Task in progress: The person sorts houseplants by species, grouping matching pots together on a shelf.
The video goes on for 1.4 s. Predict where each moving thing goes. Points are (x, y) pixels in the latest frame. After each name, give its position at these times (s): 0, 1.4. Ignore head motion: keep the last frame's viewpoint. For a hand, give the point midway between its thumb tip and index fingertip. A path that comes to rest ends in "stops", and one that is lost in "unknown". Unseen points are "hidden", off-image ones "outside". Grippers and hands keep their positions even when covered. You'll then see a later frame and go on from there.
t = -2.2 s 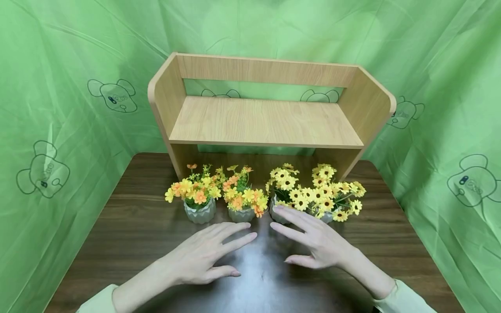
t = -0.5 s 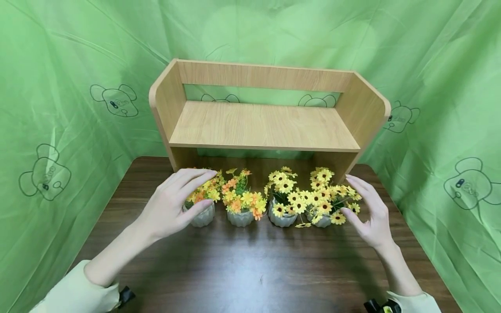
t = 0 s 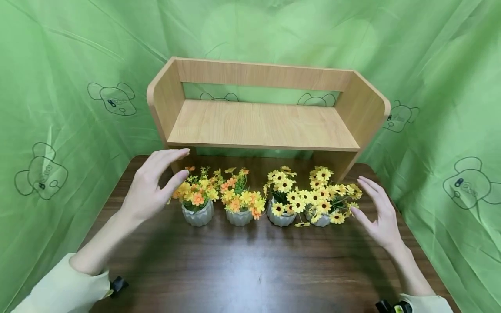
left hand: (185, 162) (146, 100)
right hand: (357, 195) (352, 211)

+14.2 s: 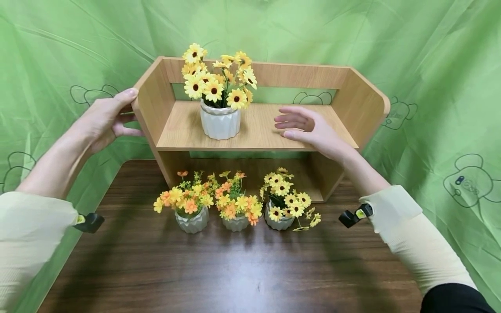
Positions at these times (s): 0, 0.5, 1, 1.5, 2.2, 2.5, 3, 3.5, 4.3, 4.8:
right hand: (281, 120) (304, 130) (319, 142) (317, 166) (311, 190) (309, 198) (304, 209) (290, 216) (282, 212) (281, 210)

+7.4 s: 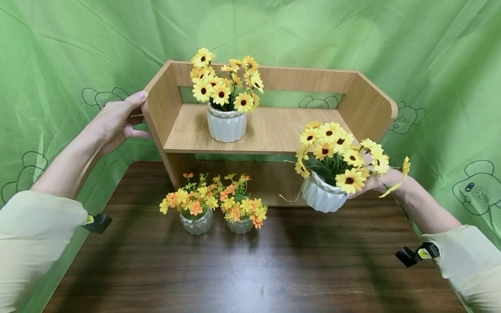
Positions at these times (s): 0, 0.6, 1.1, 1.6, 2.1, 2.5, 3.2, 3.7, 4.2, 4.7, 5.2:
white pot of yellow daisies with a drooping stem: hidden hidden (332, 110) (320, 102) (311, 100) (305, 104) stops

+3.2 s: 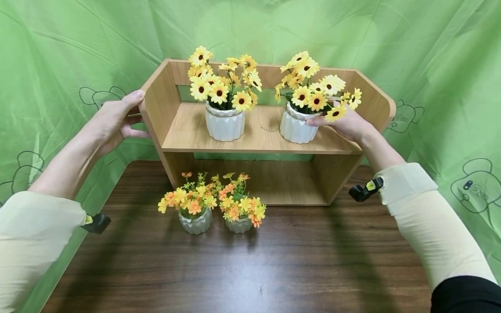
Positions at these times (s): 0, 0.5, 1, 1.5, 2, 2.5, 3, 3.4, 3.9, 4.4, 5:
right hand: (306, 110) (307, 112) (310, 111) (319, 113) (329, 129) (345, 133) (349, 141) (341, 156) (320, 172) (301, 185) (283, 193)

